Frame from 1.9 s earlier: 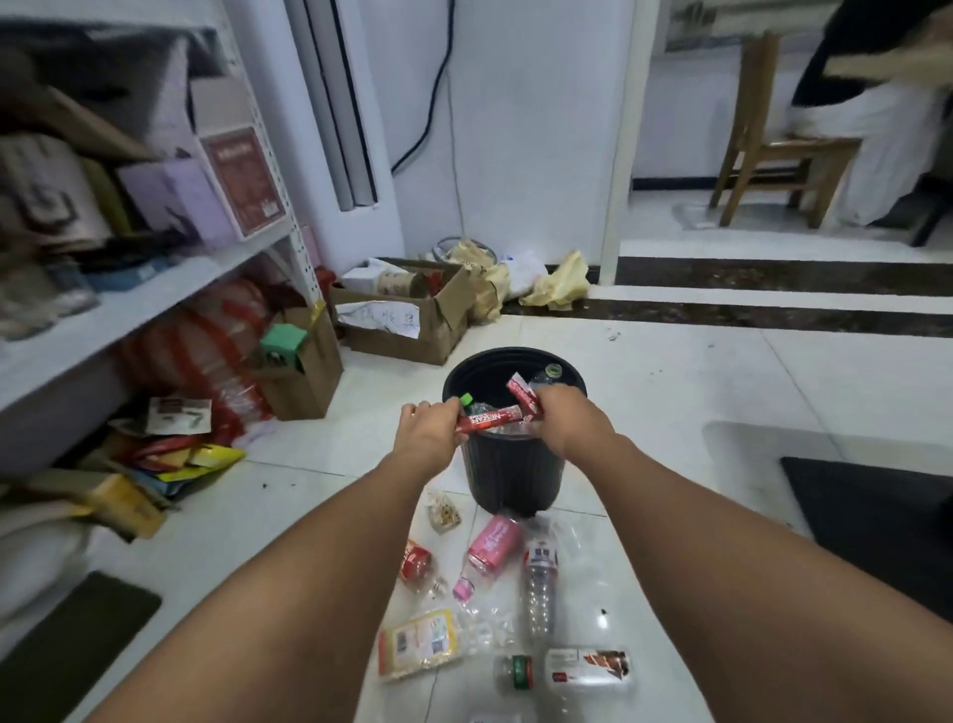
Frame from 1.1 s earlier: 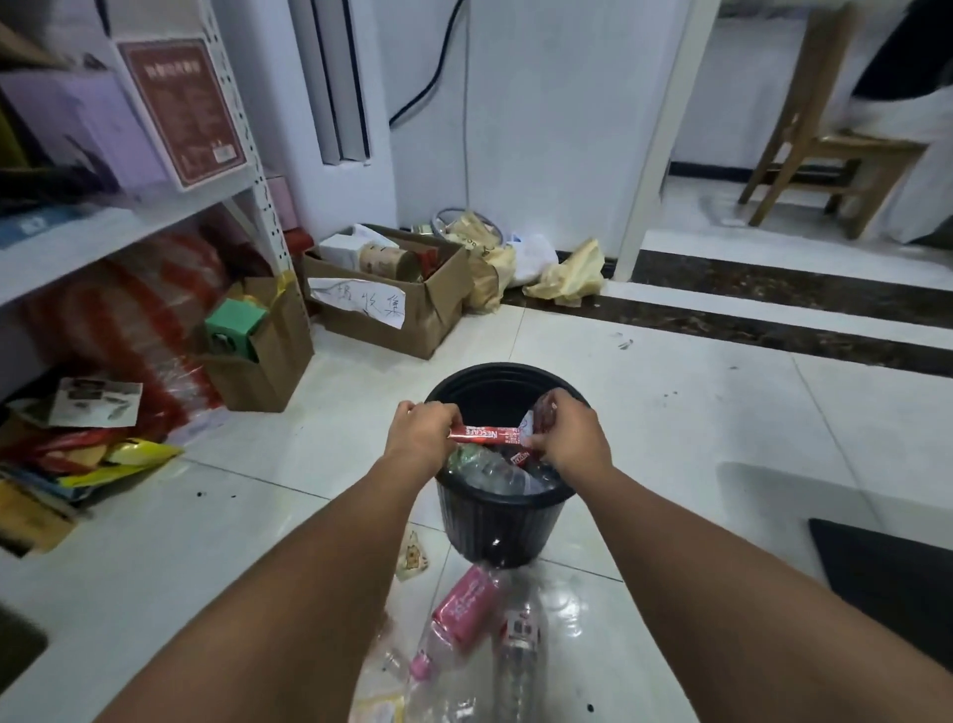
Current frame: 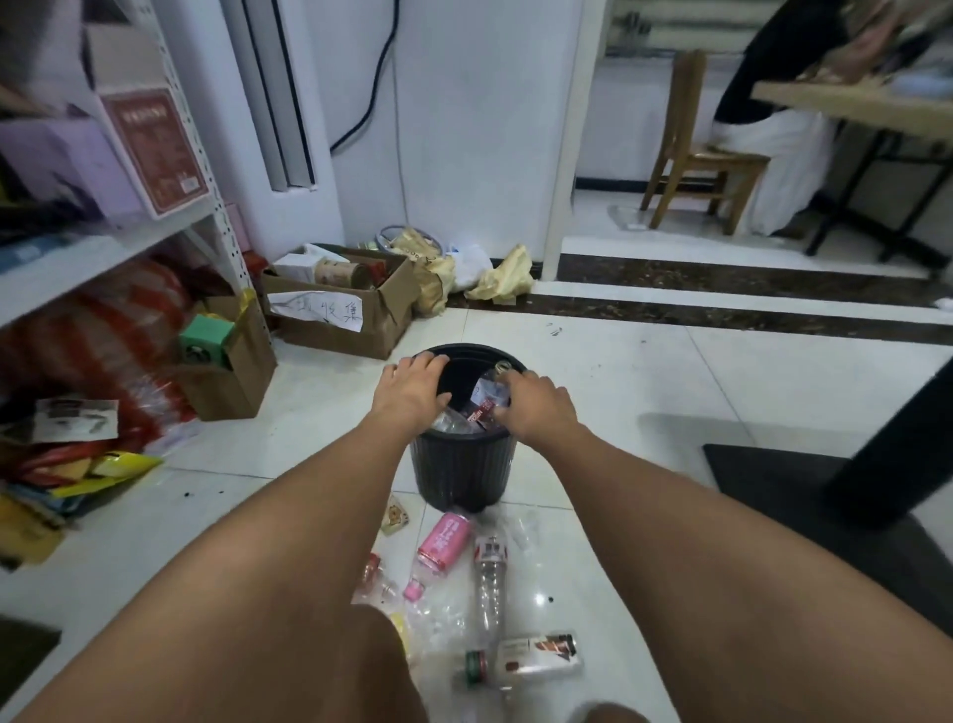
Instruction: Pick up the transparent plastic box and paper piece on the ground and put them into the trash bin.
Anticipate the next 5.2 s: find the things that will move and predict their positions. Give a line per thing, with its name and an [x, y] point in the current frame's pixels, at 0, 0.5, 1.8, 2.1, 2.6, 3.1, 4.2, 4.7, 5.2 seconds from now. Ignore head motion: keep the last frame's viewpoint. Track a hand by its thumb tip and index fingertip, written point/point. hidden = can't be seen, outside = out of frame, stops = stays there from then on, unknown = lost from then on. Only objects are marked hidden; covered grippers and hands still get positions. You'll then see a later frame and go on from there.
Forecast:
transparent plastic box with yellow label: [404, 634] [404, 634] [404, 634] [397, 641] [394, 640] [395, 637] [397, 609] [420, 508] [426, 415]
left hand: [450, 389]/[445, 350] [447, 420]/[442, 376] [385, 688]/[382, 640] [391, 672]/[387, 621] [385, 693]/[376, 615] [390, 686]/[378, 613] [394, 660]/[378, 586] [413, 549]/[400, 483] [424, 445]/[406, 381]
right hand: [494, 408]/[502, 381] [509, 431]/[515, 396] outside/[418, 722] outside/[424, 705] outside outside outside/[434, 686] [470, 555]/[462, 533] [520, 421]/[513, 415]

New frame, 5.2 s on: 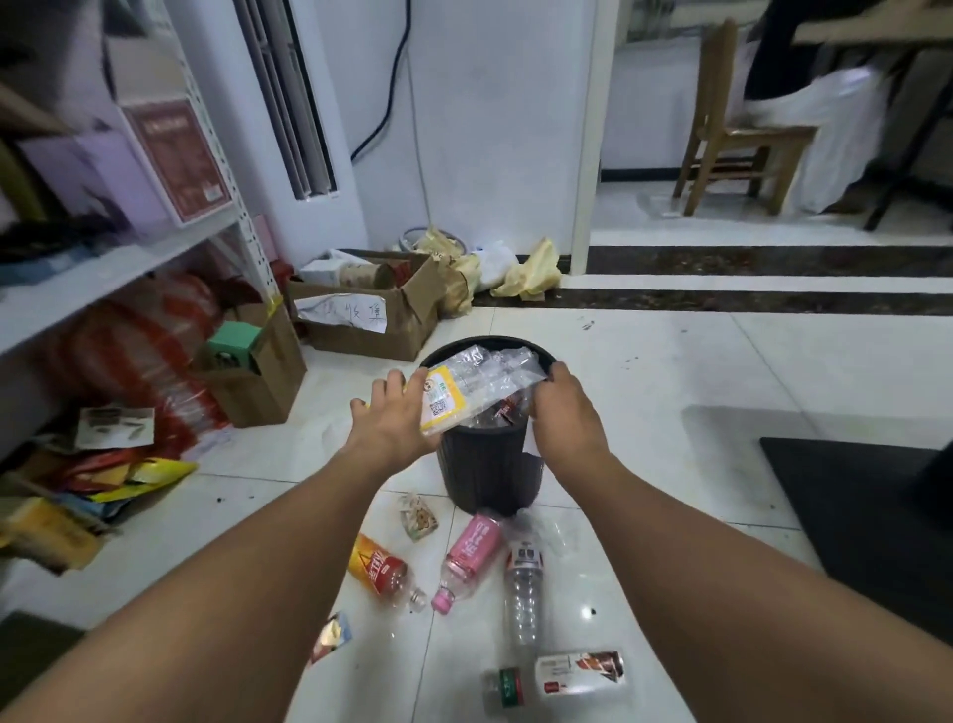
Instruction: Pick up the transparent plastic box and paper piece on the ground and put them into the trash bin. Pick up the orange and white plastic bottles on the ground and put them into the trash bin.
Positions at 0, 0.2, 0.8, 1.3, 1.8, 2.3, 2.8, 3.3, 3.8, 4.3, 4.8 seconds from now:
transparent plastic box with yellow label: [444, 400] [449, 388] [481, 382] [483, 386] [468, 394] stops
orange-label bottle with red cap: [291, 704] [291, 704] [291, 704] [291, 704] [291, 704] [291, 704] [291, 704] [264, 656] [274, 631] [394, 603] [417, 622]
left hand: [441, 428]/[420, 362] [447, 419]/[423, 356] [481, 401]/[475, 367] [488, 379]/[477, 348] [438, 419]/[430, 385] [408, 529]/[409, 491] [319, 629]/[311, 589] [286, 670]/[247, 637] [285, 641]/[262, 601] [406, 602]/[396, 544] [433, 625]/[421, 559]
right hand: [543, 398]/[536, 392] [562, 383]/[553, 376] [531, 372]/[525, 332] [523, 386]/[522, 363] [477, 428]/[474, 399] [454, 535]/[455, 497] [409, 620]/[417, 580] [409, 633]/[418, 597] [430, 646]/[434, 604] [533, 683]/[525, 632] [568, 712]/[551, 649]

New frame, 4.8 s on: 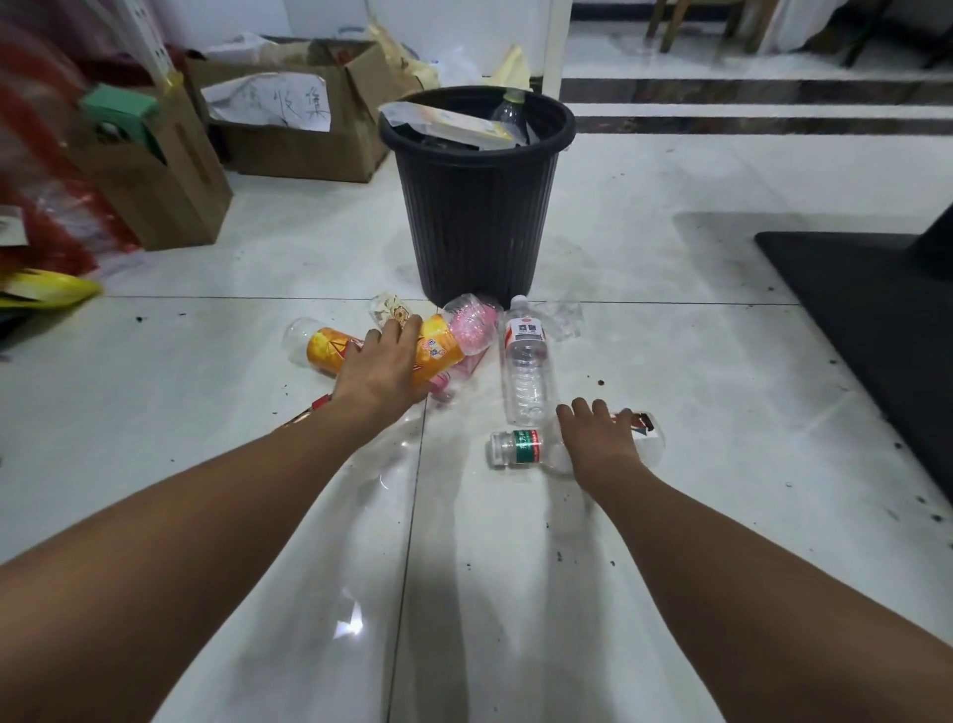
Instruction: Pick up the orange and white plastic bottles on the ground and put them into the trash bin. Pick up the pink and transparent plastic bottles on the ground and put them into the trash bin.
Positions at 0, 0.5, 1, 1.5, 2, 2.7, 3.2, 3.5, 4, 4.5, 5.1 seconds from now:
orange-label bottle with red cap: [421, 355] [411, 345] [438, 187] outside [472, 38] [490, 113] [466, 96] [466, 96] hidden hidden hidden
white bottle with green neck band: [581, 446] [558, 475] [588, 290] [662, 67] [616, 40] [524, 46] [474, 130] [479, 105] [486, 117] stops
left hand: [436, 379]/[414, 311] [419, 375]/[408, 303] [438, 228]/[431, 150] outside [464, 70]/[477, 29] [491, 113]/[482, 81] [363, 24]/[358, 12] [352, 16]/outside outside [365, 121]/[356, 101] [312, 326]/[298, 310]
right hand: [590, 457]/[567, 407] [555, 492]/[556, 438] [573, 316]/[593, 263] [660, 96]/[670, 25] [619, 65]/[622, 3] [514, 62]/[535, 19] [466, 145]/[484, 95] [473, 106]/[492, 52] [452, 6]/outside [448, 113]/[449, 93] [415, 278]/[415, 260]

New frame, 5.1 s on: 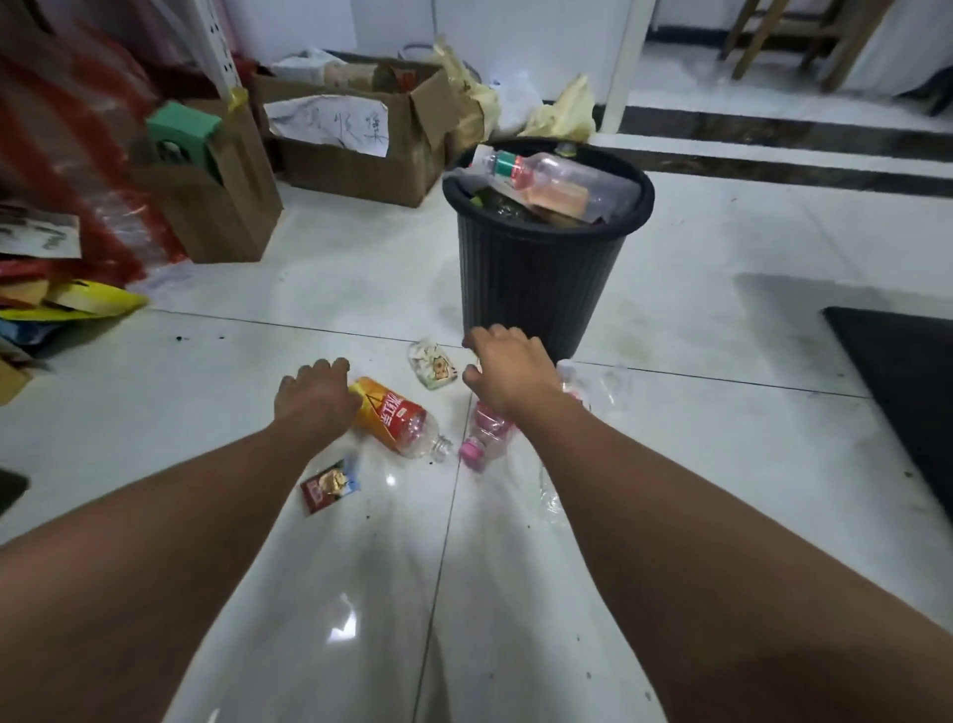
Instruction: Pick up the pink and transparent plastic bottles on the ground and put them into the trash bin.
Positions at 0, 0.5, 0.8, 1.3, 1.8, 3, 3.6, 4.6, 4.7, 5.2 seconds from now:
small red and blue snack packet: [329, 484] hidden hidden hidden hidden [572, 178] hidden hidden hidden hidden
clear water bottle with white cap: [567, 400] [567, 400] [567, 400] [567, 400] [565, 445] [632, 69] [569, 106] [589, 149] stops
left hand: [354, 386]/[341, 365] [359, 477]/[343, 454] [352, 485]/[349, 457] [439, 411]/[456, 373] [459, 423]/[484, 368] [560, 173]/[566, 157] [552, 152]/[543, 147] [522, 151]/[508, 134] [512, 181]/[501, 165] [431, 400]/[442, 369]
right hand: [469, 358]/[469, 333] [483, 395]/[483, 367] [491, 395]/[495, 367] [542, 438]/[558, 400] [548, 475]/[600, 423] [621, 132]/[690, 44] [589, 135]/[590, 42] [562, 144]/[569, 112] [556, 162]/[556, 140] [526, 363]/[516, 344]

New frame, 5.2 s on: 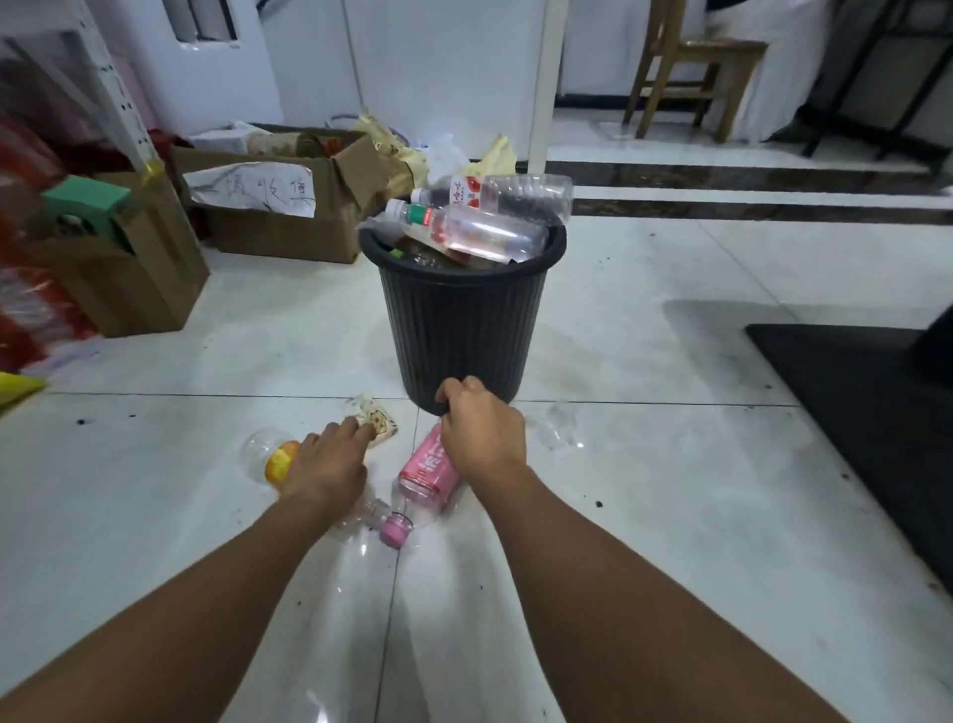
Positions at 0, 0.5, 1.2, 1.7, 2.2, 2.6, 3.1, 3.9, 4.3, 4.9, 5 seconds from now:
capless orange and red tea bottle: [302, 473] [310, 476] [181, 403] [181, 406] [237, 376] [262, 215] [335, 105] [435, 214] [456, 233] [471, 219] [458, 214]
pink plastic bottle: [427, 474] [427, 474] [430, 476] [431, 482] [458, 502] [466, 355] [516, 221] [521, 101] [470, 153] [465, 192] [474, 196]
left hand: [362, 461]/[373, 425] [334, 501]/[364, 457] [211, 443]/[256, 381] [207, 452]/[247, 388] [221, 463]/[265, 389] [287, 291]/[301, 217] [395, 147]/[385, 64] [487, 234]/[491, 185] [504, 247]/[497, 193] [475, 188]/[470, 185] [460, 156]/[460, 130]
right hand: [456, 410]/[444, 391] [473, 452]/[472, 417] [403, 483]/[390, 441] [420, 483]/[394, 436] [450, 531]/[437, 462] [454, 366]/[471, 319] [512, 188]/[532, 147] [506, 81]/[541, 25] [449, 137]/[467, 94] [435, 128]/[454, 124] [435, 107]/[440, 94]

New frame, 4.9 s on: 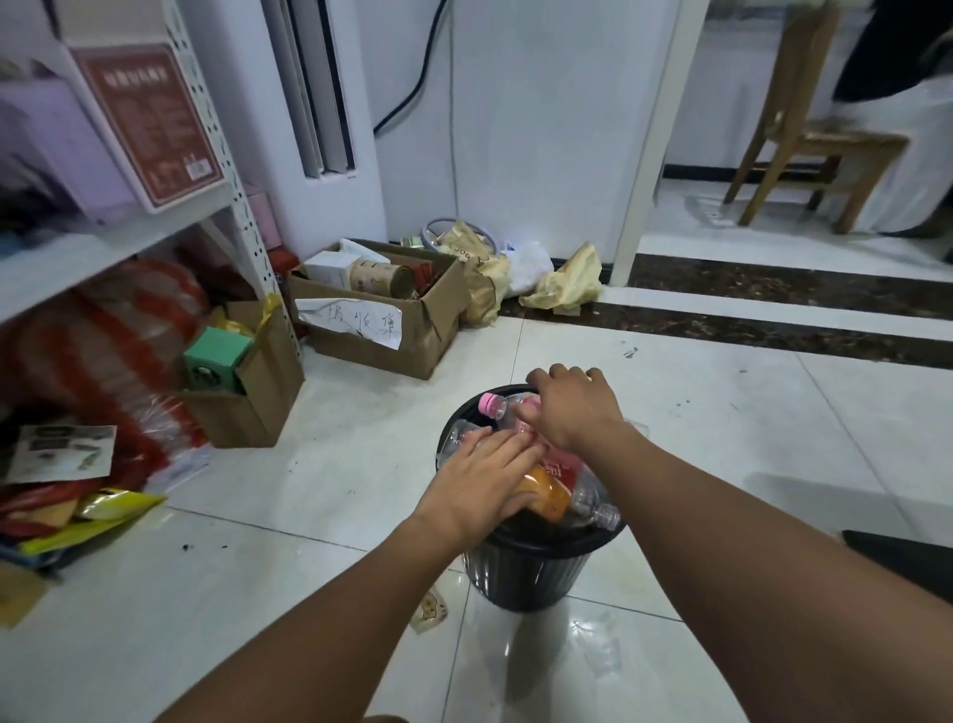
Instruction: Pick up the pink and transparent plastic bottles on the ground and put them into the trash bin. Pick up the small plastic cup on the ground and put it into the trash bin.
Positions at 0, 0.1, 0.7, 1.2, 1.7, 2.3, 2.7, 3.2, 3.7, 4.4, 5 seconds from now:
pink plastic bottle: [536, 420] [544, 437] [554, 427] stops
small patterned snack wrapper: [429, 610] [429, 610] [429, 610] [429, 610] [429, 610] [420, 593] [414, 582] [433, 595] [465, 604] [517, 619] hidden
small clear plastic cup: [596, 644] [596, 644] [596, 644] [596, 644] [596, 644] hidden hidden hidden [581, 653] [573, 650] [663, 543]
left hand: [542, 494]/[539, 459] [531, 462]/[535, 417] [498, 418]/[493, 353] [447, 528]/[444, 476] [445, 587]/[444, 542] [447, 617]/[444, 576] [448, 631]/[443, 576] [437, 625]/[445, 609] [461, 695]/[484, 663] [480, 683]/[511, 644] [542, 606]/[591, 550]
right hand: [512, 397]/[531, 373] [513, 390]/[521, 357] [564, 391]/[565, 349] [569, 495]/[570, 457] [546, 591]/[533, 567] [545, 638]/[549, 594] [556, 639]/[567, 601] [568, 631]/[581, 595] [560, 681]/[606, 631] [595, 690]/[595, 617] [693, 595]/[685, 510]

